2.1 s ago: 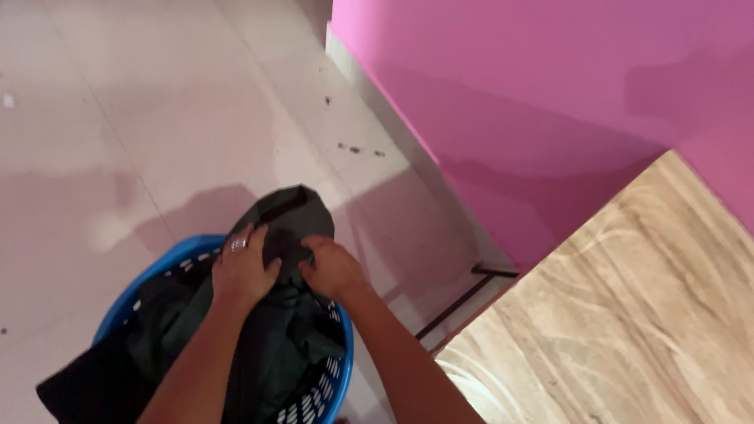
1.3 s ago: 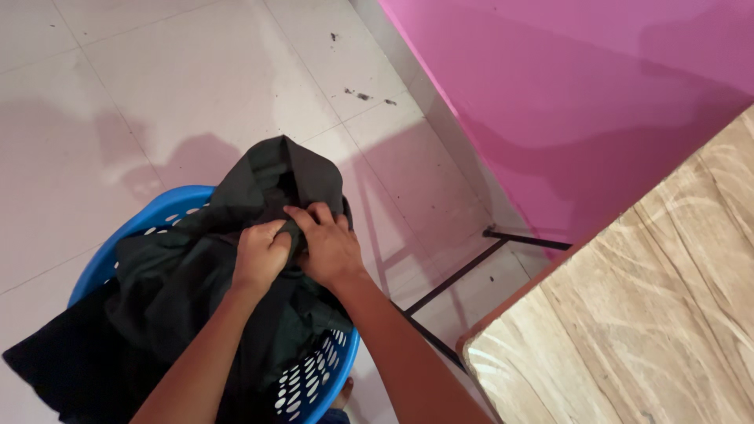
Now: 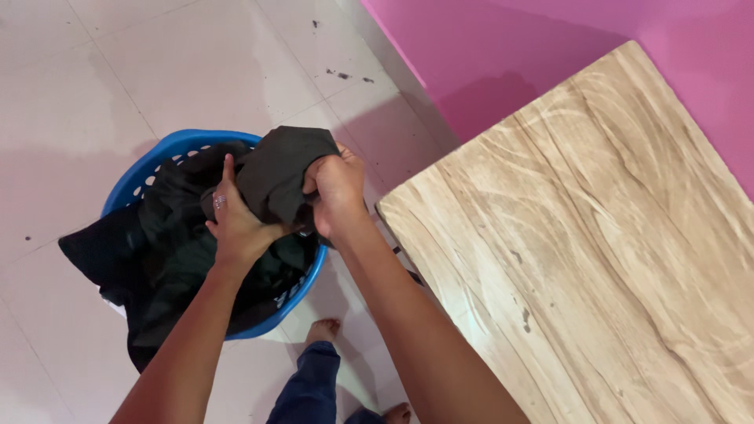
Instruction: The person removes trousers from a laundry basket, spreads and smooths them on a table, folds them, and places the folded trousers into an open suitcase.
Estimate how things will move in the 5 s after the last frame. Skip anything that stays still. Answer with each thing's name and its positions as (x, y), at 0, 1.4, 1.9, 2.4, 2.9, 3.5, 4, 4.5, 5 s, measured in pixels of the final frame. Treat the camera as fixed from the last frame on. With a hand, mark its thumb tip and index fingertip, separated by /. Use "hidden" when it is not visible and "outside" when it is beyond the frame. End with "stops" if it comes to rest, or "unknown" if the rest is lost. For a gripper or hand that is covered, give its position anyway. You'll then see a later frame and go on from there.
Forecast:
dark grey trousers: (278, 183) (618, 267) outside (628, 297) (648, 288) (695, 327) (709, 355) (743, 380) (748, 392)
left hand: (303, 227)/(226, 158) (576, 241)/(614, 197) outside (635, 254)/(613, 235) (653, 271)/(625, 257) (681, 387)/(741, 308) (713, 351)/(724, 333) outside outside
right hand: (309, 179)/(304, 149) (721, 284)/(727, 243) outside (747, 384)/(734, 360) (632, 367)/(609, 365) (736, 361)/(703, 353) (734, 406)/outside outside outside

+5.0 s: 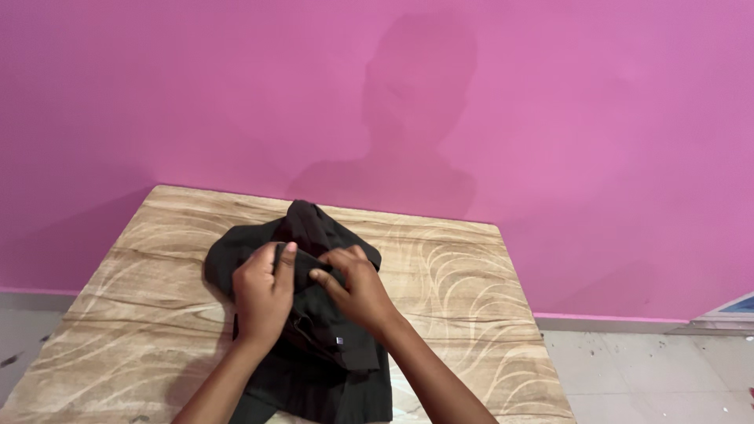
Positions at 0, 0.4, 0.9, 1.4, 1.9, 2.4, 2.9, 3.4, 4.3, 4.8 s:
dark grey trousers: (306, 309) (308, 315) (327, 327) (320, 316) (339, 314) (345, 325) (336, 316) (333, 329) (326, 297) (326, 252)
left hand: (297, 245)/(292, 254) (254, 227)/(254, 251) (315, 288)/(309, 257) (254, 248)/(261, 236) (264, 248)/(265, 230) (327, 282)/(315, 265) (279, 256)/(271, 240) (339, 279)/(340, 256) (281, 236)/(276, 230) (269, 188)/(265, 179)
right hand: (313, 275)/(321, 263) (338, 284)/(342, 265) (319, 271)/(328, 260) (354, 293)/(359, 284) (395, 252)/(393, 251) (386, 285)/(387, 278) (415, 293)/(414, 287) (347, 271)/(343, 257) (428, 254)/(421, 243) (465, 216)/(456, 203)

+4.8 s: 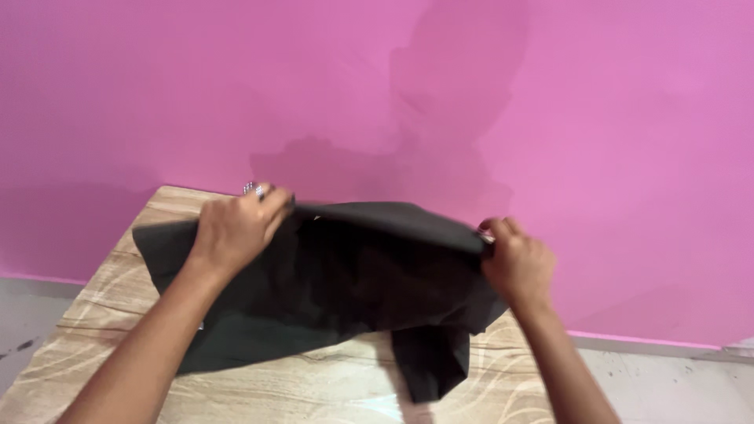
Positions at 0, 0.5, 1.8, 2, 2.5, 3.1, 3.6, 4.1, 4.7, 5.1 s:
dark grey trousers: (342, 280) (344, 310) (328, 328) (327, 329) (324, 328) (322, 335) (305, 334) (303, 335) (300, 337) (302, 343)
left hand: (285, 211)/(281, 200) (265, 322)/(252, 304) (215, 313)/(216, 307) (247, 307)/(247, 307) (226, 312)/(220, 308) (207, 296)/(203, 295) (147, 268)/(150, 266) (164, 275)/(158, 261) (153, 285)/(161, 276) (214, 318)/(167, 279)
right hand: (493, 247)/(484, 233) (459, 357)/(465, 321) (271, 346)/(278, 298) (249, 331)/(257, 311) (258, 315)/(262, 310) (239, 337)/(241, 305) (323, 332)/(326, 311) (295, 345)/(297, 316) (250, 349)/(268, 344) (249, 322)/(264, 311)

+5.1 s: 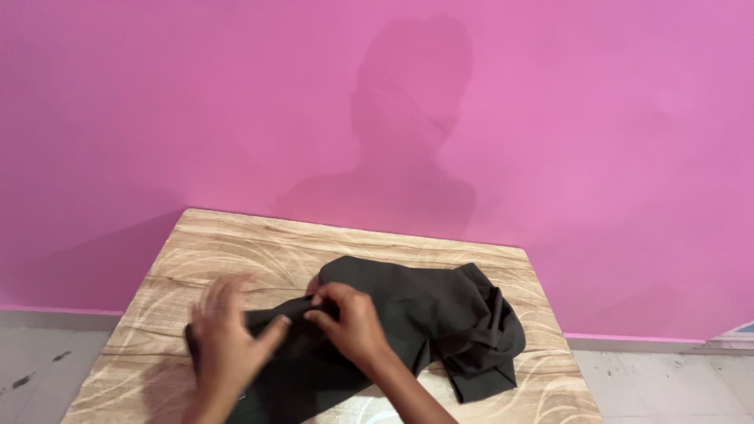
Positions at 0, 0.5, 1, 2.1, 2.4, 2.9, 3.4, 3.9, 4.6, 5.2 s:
left hand: (278, 311)/(237, 276) (251, 301)/(256, 290) (233, 303)/(243, 290) (353, 356)/(336, 340) (326, 336)/(320, 332) (300, 295)/(300, 287) (316, 317)/(312, 304) (332, 308)/(325, 284) (304, 295)/(307, 281) (291, 299)/(294, 283)
right hand: (310, 313)/(322, 302) (353, 327)/(352, 309) (380, 313)/(381, 300) (398, 304)/(397, 292) (406, 310)/(403, 295) (328, 333)/(340, 300) (335, 320)/(343, 310) (355, 301)/(358, 291) (384, 317)/(391, 309) (418, 314)/(417, 307)

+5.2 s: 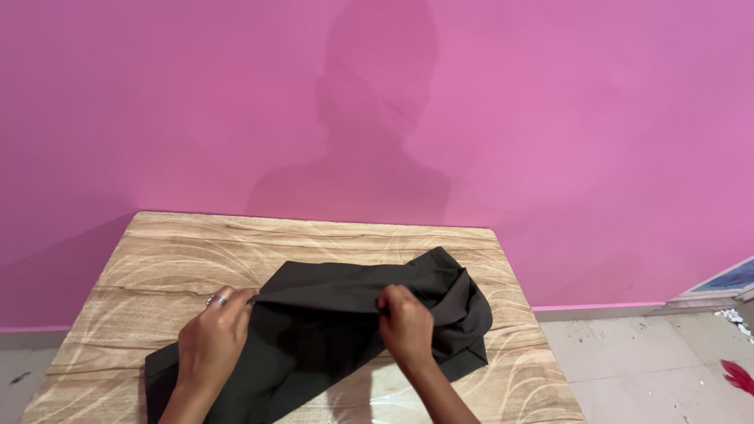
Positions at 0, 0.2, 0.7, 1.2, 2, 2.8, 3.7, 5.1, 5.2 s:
dark grey trousers: (324, 330) (322, 329) (327, 327) (326, 326) (323, 324) (329, 324) (329, 311) (313, 317) (314, 317)
left hand: (250, 307)/(252, 290) (238, 306)/(243, 291) (298, 301)/(298, 293) (276, 295)/(282, 286) (283, 306)/(284, 291) (309, 293)/(310, 286) (259, 256)/(258, 247) (275, 267)/(273, 263) (271, 268)/(269, 262)
right hand: (387, 309)/(385, 302) (405, 300)/(401, 287) (385, 293)/(389, 289) (395, 317)/(395, 302) (348, 300)/(345, 292) (385, 309)/(388, 300) (469, 272)/(468, 250) (440, 278)/(436, 260) (438, 276)/(433, 257)

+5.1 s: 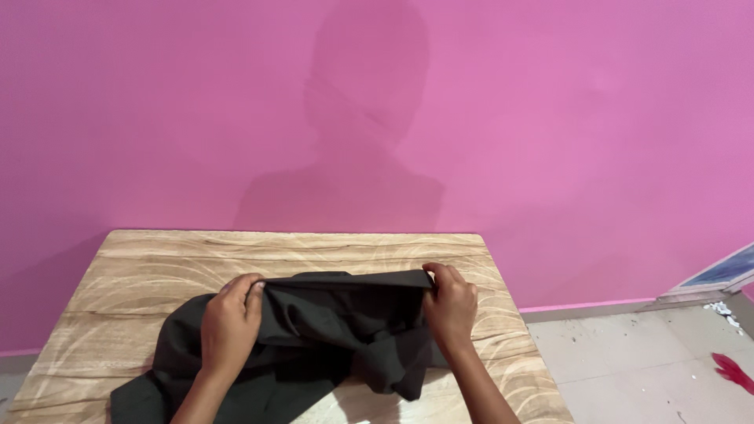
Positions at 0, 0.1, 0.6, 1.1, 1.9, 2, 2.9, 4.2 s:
dark grey trousers: (300, 336) (301, 335) (311, 347) (309, 348) (309, 351) (304, 347) (308, 320) (291, 306)
left hand: (259, 285)/(258, 280) (256, 285)/(253, 279) (314, 293)/(313, 283) (308, 322)/(305, 296) (327, 316)/(320, 297) (310, 327)/(306, 306) (177, 337)/(173, 335) (283, 368)/(270, 338)
right hand: (431, 289)/(427, 271) (430, 287)/(423, 267) (370, 301)/(364, 280) (391, 266)/(385, 265) (336, 309)/(336, 294) (350, 299)/(349, 286) (449, 237)/(450, 222) (405, 324)/(412, 305)

